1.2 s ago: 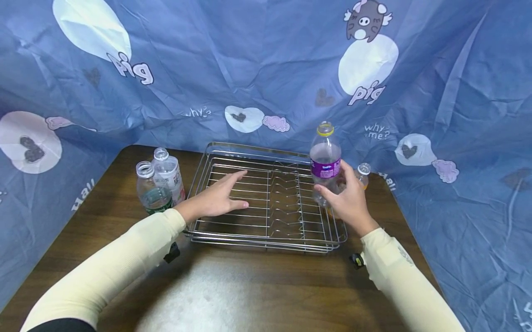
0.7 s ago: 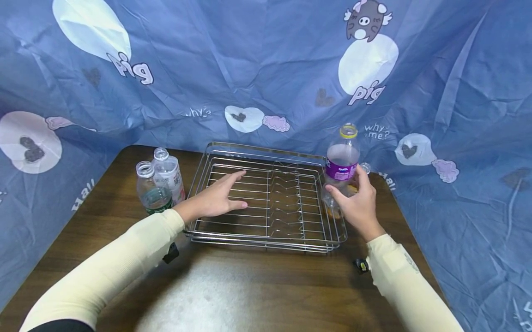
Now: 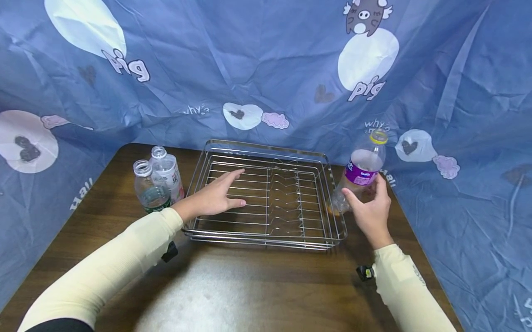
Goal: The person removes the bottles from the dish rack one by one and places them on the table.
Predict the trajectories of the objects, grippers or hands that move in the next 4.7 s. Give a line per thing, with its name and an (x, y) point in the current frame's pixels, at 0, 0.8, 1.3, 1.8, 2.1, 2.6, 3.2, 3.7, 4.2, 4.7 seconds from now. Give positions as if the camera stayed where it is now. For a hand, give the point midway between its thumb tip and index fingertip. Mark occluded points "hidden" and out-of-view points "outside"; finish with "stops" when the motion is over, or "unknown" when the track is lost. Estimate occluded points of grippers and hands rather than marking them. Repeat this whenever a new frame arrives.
clear bottle with purple label: (361, 172) (379, 180) (374, 190) (368, 196) (366, 197) (361, 199) (360, 201) stops
right hand: (350, 180) (362, 189) (359, 198) (352, 204) (350, 206) (347, 208) (347, 209) (345, 211) (347, 213) (354, 207)

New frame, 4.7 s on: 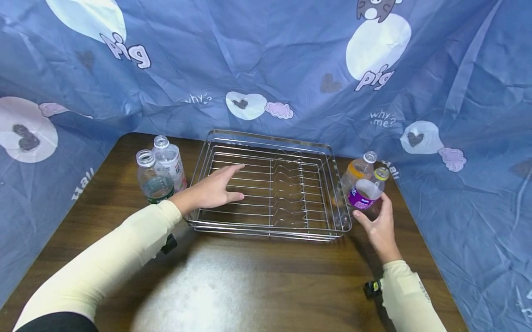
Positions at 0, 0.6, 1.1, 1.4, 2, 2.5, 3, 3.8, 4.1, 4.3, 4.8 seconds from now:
right hand: (358, 200) (372, 188) (376, 184) (379, 180) (383, 171) (379, 165) (373, 160) (352, 157) (341, 158) (336, 159) (320, 167)

